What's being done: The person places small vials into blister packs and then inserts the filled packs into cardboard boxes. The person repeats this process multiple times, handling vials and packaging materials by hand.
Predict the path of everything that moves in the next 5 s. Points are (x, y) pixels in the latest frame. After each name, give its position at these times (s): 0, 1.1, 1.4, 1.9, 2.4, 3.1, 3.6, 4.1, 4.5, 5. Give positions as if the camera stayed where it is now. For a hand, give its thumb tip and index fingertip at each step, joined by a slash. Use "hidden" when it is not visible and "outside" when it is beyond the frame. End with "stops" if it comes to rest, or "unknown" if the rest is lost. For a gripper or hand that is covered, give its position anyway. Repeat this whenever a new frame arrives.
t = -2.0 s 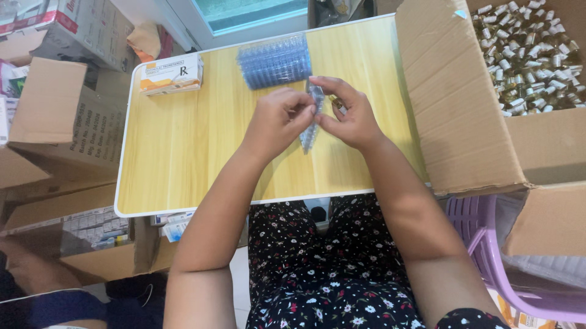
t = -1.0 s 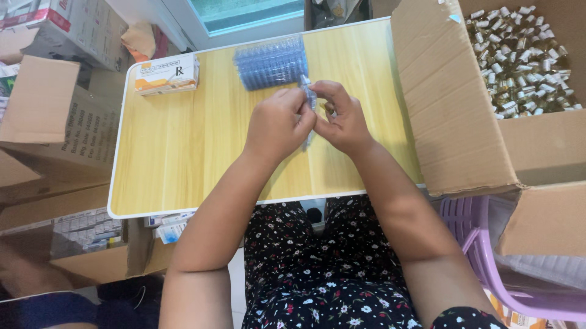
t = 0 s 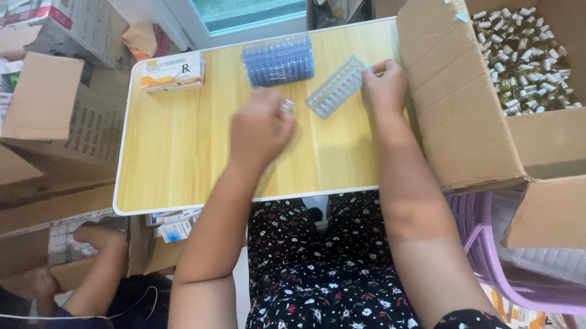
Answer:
clear plastic blister tray: (277, 137) (297, 135) (297, 134) (294, 136) (295, 134) (293, 129) (291, 127) (291, 125) (283, 131) (283, 131)
amber vial with white label: hidden (279, 146) (275, 147) (275, 144) (273, 146) (264, 140) stops
left hand: (284, 113)/(280, 113) (277, 162)/(245, 126) (277, 160)/(244, 126) (277, 161)/(246, 126) (275, 160)/(246, 128) (276, 157)/(257, 129) (275, 155)/(256, 127) (276, 153)/(256, 125) (273, 143)/(246, 116) (458, 73)/(461, 59)
right hand: (367, 70)/(377, 70) (261, 141)/(270, 131) (259, 134)/(270, 132) (268, 136)/(266, 130) (268, 153)/(267, 147) (324, 161)/(327, 132) (471, 158)/(508, 128) (495, 104)/(486, 57) (496, 81)/(498, 71) (529, 70)/(513, 65)

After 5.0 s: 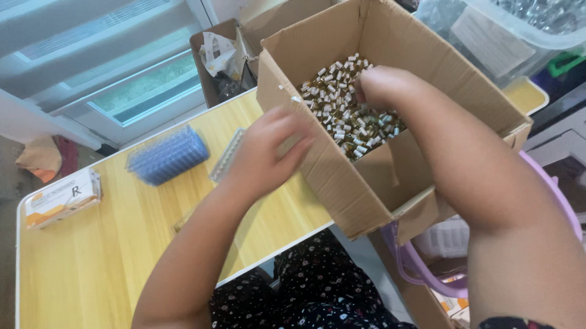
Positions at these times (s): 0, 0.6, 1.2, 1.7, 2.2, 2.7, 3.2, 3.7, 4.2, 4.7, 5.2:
amber vial with white label: hidden hidden hidden (274, 84) (135, 184) (143, 189) (144, 189) (138, 192) (153, 204) (161, 217) (172, 226)
amber vial with white label: hidden hidden hidden (261, 77) (187, 143) (130, 194) (130, 194) (124, 198) (122, 199) (121, 200) (149, 208)
left hand: (305, 144)/(302, 133) (344, 143)/(347, 127) (349, 115)/(353, 110) (262, 97)/(254, 90) (129, 193)/(121, 194) (136, 199)/(129, 198) (137, 201)/(129, 199) (131, 202)/(124, 201) (144, 211)/(137, 208) (129, 203)/(123, 204) (153, 211)/(145, 212)
right hand: (374, 107)/(363, 105) (378, 122)/(375, 122) (380, 113)/(378, 108) (376, 83)/(377, 71) (128, 186)/(128, 174) (173, 240)/(170, 229) (165, 238)/(164, 227) (166, 244)/(165, 234) (149, 209)/(150, 198) (162, 225)/(152, 215) (168, 233)/(164, 215)

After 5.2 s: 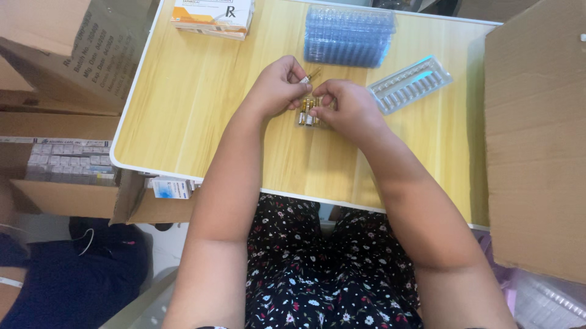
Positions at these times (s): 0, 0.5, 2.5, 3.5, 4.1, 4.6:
clear plastic blister tray: (325, 115) (324, 114) (336, 114) (342, 109) (330, 118) (325, 120)
amber vial with white label: (309, 79) (308, 77) (314, 116) stops
small bunch of amber vials: hidden hidden hidden outside (501, 33) (315, 80)
left hand: (310, 85)/(301, 80) (310, 83)/(302, 78) (321, 140)/(329, 95) (335, 125)/(341, 90) (329, 97)/(327, 78) (304, 55)/(330, 57)

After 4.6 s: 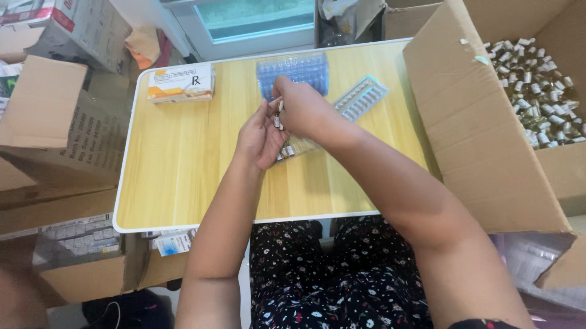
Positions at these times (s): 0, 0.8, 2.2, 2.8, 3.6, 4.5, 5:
clear plastic blister tray: (302, 146) (302, 146) (290, 141) (289, 137) (292, 139) (299, 134) (303, 136)
small bunch of amber vials: (278, 115) (272, 112) (291, 141) (297, 136) (291, 116) (302, 134) (301, 135)
left hand: (263, 99)/(285, 94) (266, 101)/(274, 96) (275, 112)/(272, 112) (278, 114)/(276, 115) (286, 112)/(288, 108) (302, 154)/(291, 123) (302, 150)/(303, 130)
right hand: (281, 106)/(277, 94) (289, 137)/(290, 131) (295, 148)/(293, 138) (296, 143)/(296, 129) (292, 123)/(294, 100) (301, 134)/(308, 124) (305, 125)/(311, 124)

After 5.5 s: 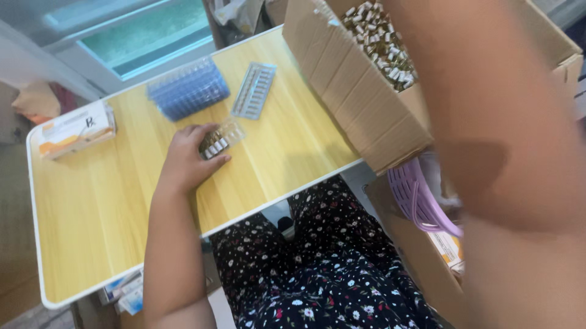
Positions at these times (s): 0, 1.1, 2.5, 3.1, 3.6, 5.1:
clear plastic blister tray: (220, 140) (217, 149) (207, 148) (209, 149) (214, 141) (225, 142)
amber vial with white label: hidden (208, 39) (225, 140) (231, 143) stops
left hand: (227, 159)/(215, 127) (226, 168)/(212, 135) (220, 164)/(219, 148) (223, 165)/(210, 137) (225, 157)/(227, 143) (231, 158)/(223, 126)
right hand: (304, 35)/(309, 19) (208, 39)/(193, 34) (217, 133)/(219, 130) (210, 128)/(211, 125) (302, 16)/outside (169, 63)/(150, 48)

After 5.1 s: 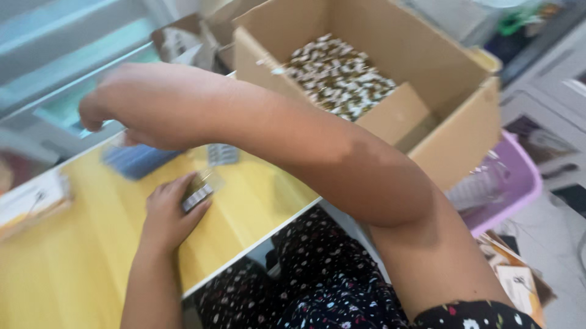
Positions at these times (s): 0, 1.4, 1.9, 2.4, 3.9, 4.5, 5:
clear plastic blister tray: (198, 190) (180, 199) (180, 197) (191, 194) (200, 183) (188, 198) (183, 198)
amber vial with white label: hidden (196, 181) (201, 184) (207, 187) stops
amber vial with white label: hidden hidden hidden hidden hidden (181, 169) (194, 178)
left hand: (206, 204)/(193, 174) (193, 215)/(197, 196) (196, 211)/(198, 193) (203, 205)/(195, 176) (211, 191)/(204, 169) (199, 212)/(189, 186) (196, 215)/(185, 185)
right hand: (129, 134)/(109, 125) (196, 181)/(188, 180) (185, 184)/(189, 178) (304, 56)/(286, 48) (179, 165)/(160, 161) (185, 168)/(180, 164) (198, 184)/(195, 175)

